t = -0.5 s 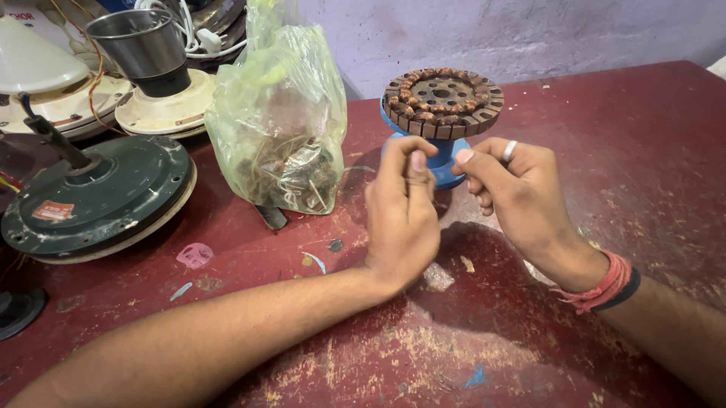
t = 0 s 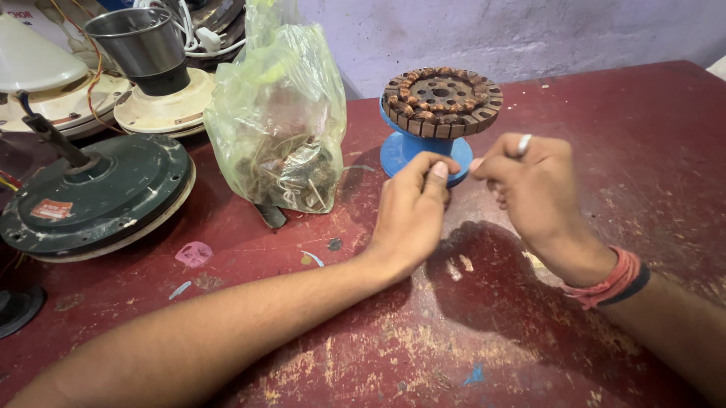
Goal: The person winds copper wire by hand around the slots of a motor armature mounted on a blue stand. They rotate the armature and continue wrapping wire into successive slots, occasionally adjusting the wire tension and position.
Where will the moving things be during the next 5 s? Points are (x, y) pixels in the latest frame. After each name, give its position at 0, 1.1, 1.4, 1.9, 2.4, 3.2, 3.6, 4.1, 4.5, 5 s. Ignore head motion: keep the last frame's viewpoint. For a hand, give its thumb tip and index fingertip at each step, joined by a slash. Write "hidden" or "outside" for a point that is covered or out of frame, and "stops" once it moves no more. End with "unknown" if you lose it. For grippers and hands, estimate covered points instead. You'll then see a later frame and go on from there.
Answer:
thin copper wire: (463, 172) (473, 172) (462, 171) (468, 171) (437, 188) (451, 189) (443, 173) (466, 175) (443, 173) (442, 164)
left hand: (445, 167)/(458, 174) (476, 191)/(475, 203) (451, 163)/(439, 204) (444, 154)/(457, 175) (425, 150)/(434, 157) (443, 162)/(443, 185) (436, 154)/(441, 164) (454, 166)/(457, 189) (427, 149)/(432, 165) (415, 148)/(421, 166)
right hand: (477, 164)/(477, 179) (473, 153)/(464, 164) (476, 160)/(477, 174) (488, 162)/(487, 183) (453, 191)/(448, 207) (457, 185)/(453, 199) (457, 172)/(452, 197) (478, 166)/(468, 180) (454, 172)/(456, 201) (461, 157)/(457, 187)

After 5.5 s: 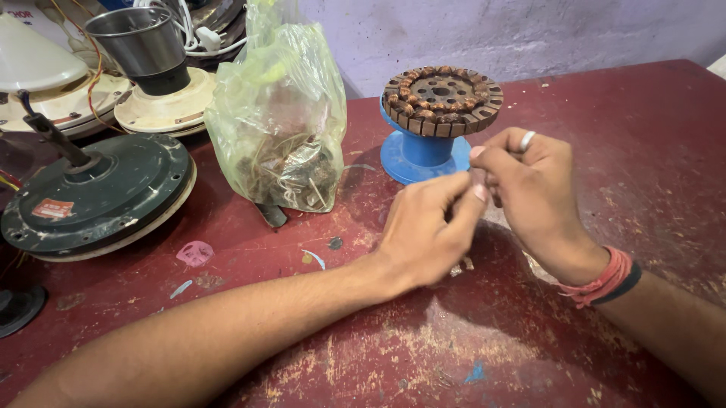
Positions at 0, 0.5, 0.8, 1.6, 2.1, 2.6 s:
thin copper wire: (476, 172) (445, 186) (468, 165) (445, 176) (468, 171) (464, 167)
left hand: (477, 187)/(466, 203) (441, 151)/(444, 166) (461, 168)/(471, 164) (435, 150)/(441, 165) (454, 169)/(453, 188) (457, 168)/(460, 170)
right hand: (481, 151)/(477, 163) (447, 200)/(452, 216) (483, 158)/(464, 175) (457, 177)/(449, 196) (476, 161)/(475, 184) (473, 156)/(464, 184)

